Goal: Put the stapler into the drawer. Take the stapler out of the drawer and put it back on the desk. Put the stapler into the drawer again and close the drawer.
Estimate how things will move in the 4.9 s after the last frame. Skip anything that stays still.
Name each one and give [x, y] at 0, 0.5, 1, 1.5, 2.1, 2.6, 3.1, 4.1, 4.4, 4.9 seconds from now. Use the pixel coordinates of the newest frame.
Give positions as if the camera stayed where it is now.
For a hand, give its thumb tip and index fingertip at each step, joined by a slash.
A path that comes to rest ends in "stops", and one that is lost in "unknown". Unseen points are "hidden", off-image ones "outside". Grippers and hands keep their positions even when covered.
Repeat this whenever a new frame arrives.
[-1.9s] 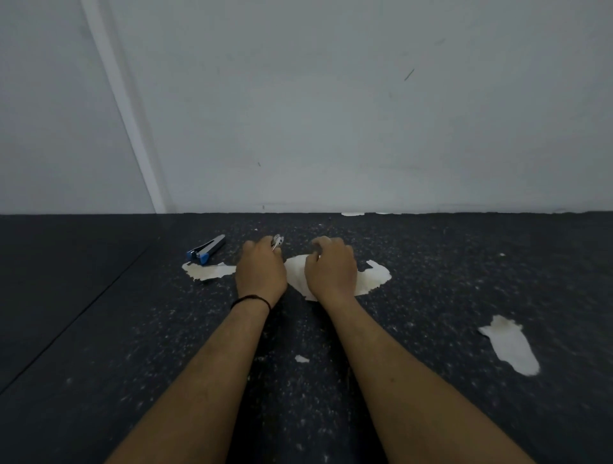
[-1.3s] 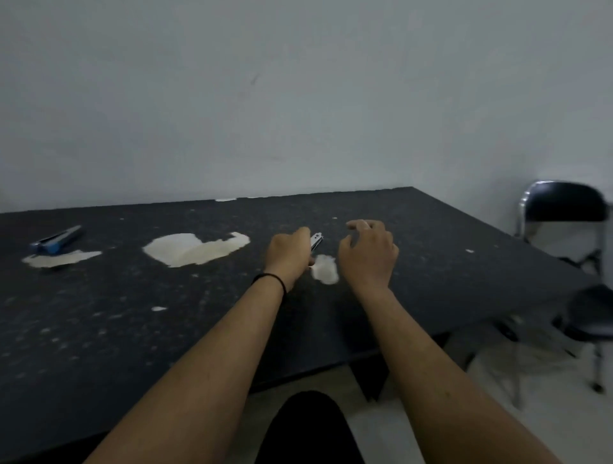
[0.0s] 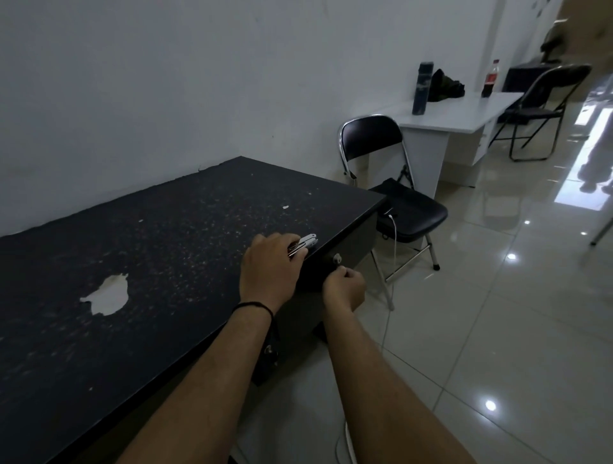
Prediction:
silver stapler with pink end: [302, 245] [314, 256] [321, 270] [327, 283] stops
blue and silver stapler: outside outside outside outside outside outside outside outside outside [136, 232]
black desk drawer: [333, 266] [347, 283] [347, 284] [347, 284] [339, 284] stops
left hand: [302, 246]/[297, 236] [315, 264]/[314, 246] [319, 279]/[314, 261] [318, 285]/[325, 247] [214, 249]/[204, 235] outside outside outside outside [138, 267]/[133, 251]
right hand: [347, 273]/[342, 272] [367, 298]/[359, 293] [368, 296]/[366, 294] [370, 294]/[365, 292] [239, 234]/[242, 223] outside outside outside outside [155, 239]/[175, 250]

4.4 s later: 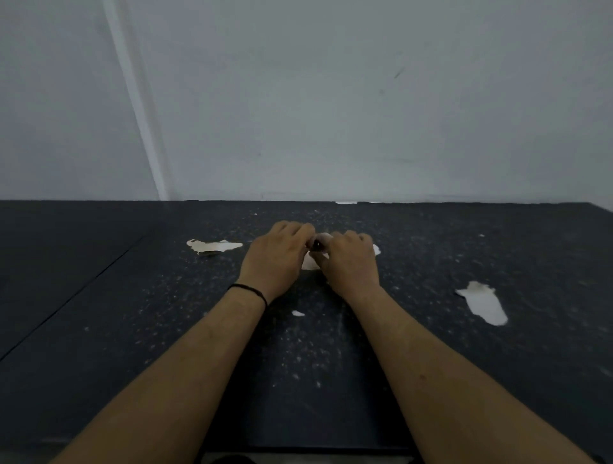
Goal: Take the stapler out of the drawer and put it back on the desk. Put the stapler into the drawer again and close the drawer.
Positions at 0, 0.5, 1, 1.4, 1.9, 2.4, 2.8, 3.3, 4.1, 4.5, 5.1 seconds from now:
blue and silver stapler: [317, 243] [576, 266] outside outside outside outside outside outside hidden hidden hidden
left hand: [305, 244]/[308, 243] [576, 306]/[566, 285] outside outside outside outside outside outside outside outside outside
right hand: [313, 248]/[318, 241] [588, 282]/[597, 303] outside outside outside outside outside outside outside outside outside

